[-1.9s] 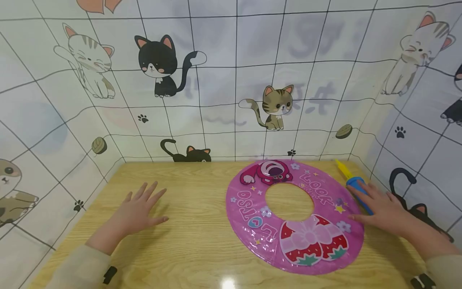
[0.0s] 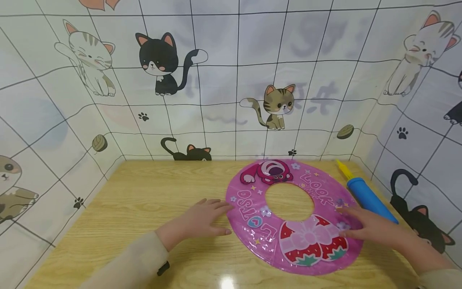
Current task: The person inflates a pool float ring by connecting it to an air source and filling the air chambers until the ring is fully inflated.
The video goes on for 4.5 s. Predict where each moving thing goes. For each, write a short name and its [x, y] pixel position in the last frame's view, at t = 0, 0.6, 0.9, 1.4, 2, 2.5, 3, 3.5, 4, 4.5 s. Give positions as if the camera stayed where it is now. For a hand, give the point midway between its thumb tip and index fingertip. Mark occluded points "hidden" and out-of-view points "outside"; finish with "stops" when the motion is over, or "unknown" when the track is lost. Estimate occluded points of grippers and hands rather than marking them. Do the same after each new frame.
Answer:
pink inflatable swim ring: [295, 215] [295, 215] [292, 216] [281, 216] [268, 217] [268, 217] [268, 218] [260, 217] [249, 216] [237, 216]
left hand: [235, 218] [238, 226] [235, 227] [225, 224] [212, 222] [223, 229] [234, 232] [233, 233] [233, 234] [232, 237]
right hand: [340, 223] [340, 229] [338, 231] [328, 236] [316, 242] [321, 236] [320, 238] [310, 241] [299, 242] [284, 246]

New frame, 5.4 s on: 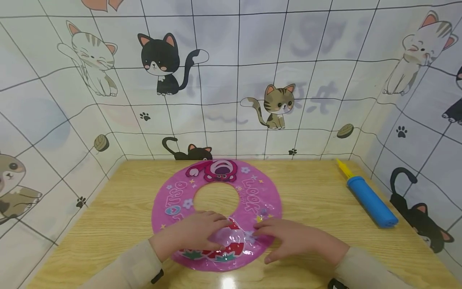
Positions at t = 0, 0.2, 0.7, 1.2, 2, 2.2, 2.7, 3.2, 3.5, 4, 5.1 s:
left hand: [232, 236] [231, 236] [231, 235] [235, 228] [247, 220] [248, 218] [248, 211] [248, 211] unknown
right hand: [262, 248] [256, 248] [248, 250] [259, 232] [262, 220] stops

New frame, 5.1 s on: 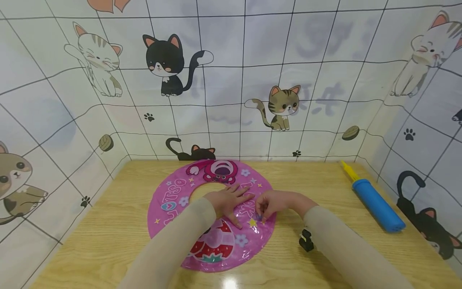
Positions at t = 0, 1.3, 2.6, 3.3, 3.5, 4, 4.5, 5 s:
right hand: [265, 219] [265, 219] [265, 221] [270, 223] [272, 224] [282, 224] [308, 222] [341, 216]

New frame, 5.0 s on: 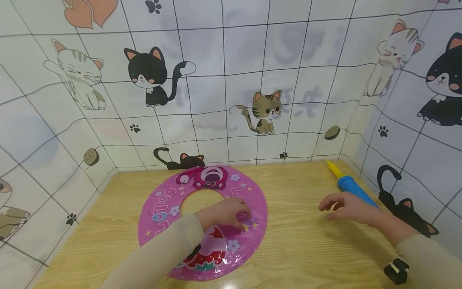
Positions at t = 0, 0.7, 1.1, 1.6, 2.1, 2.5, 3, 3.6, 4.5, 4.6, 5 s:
pink inflatable swim ring: [203, 222] [201, 223] [194, 223] stops
blue hand pump with yellow nozzle: [354, 190] [356, 195] [357, 195] [361, 195] [354, 196] [340, 198] [323, 201] [309, 207] [306, 208] [305, 207] [304, 200]
left hand: [251, 227] [248, 229] [241, 231] [237, 232] stops
right hand: [326, 212] [355, 204] [359, 204] [367, 210] [363, 213] [352, 217] [337, 222] [326, 224] [327, 227] [327, 223] [329, 208]

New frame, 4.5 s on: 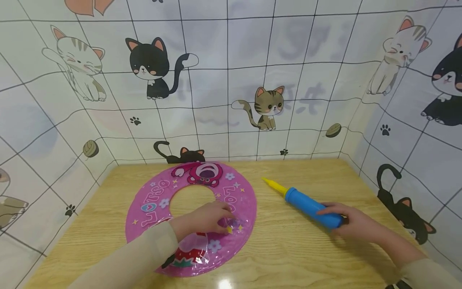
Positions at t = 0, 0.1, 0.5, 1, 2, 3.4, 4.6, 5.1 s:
blue hand pump with yellow nozzle: [306, 205] [305, 204] [305, 197] [307, 192] [309, 199] [289, 202] [271, 192] [267, 192]
right hand: [327, 224] [327, 221] [329, 206] [337, 193] [349, 187] [319, 189] [293, 172] [284, 174]

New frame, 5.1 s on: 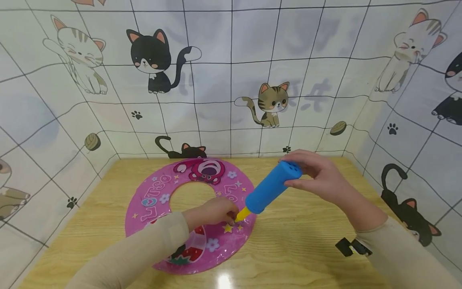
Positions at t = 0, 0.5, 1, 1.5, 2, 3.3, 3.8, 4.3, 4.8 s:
pink inflatable swim ring: [191, 215] [191, 215] [191, 215] [191, 215] [192, 216] [177, 219] [165, 219] [158, 213] [155, 214]
blue hand pump with yellow nozzle: [269, 190] [264, 191] [262, 194] [277, 202] [285, 203] [278, 213] [267, 208] [256, 207] [253, 205]
left hand: [238, 224] [238, 223] [237, 224] [237, 224] [231, 225] [226, 225] [219, 215] [209, 210] [219, 207]
right hand: [287, 172] [279, 176] [276, 180] [301, 191] [313, 190] [308, 208] [296, 207] [284, 206] [281, 202]

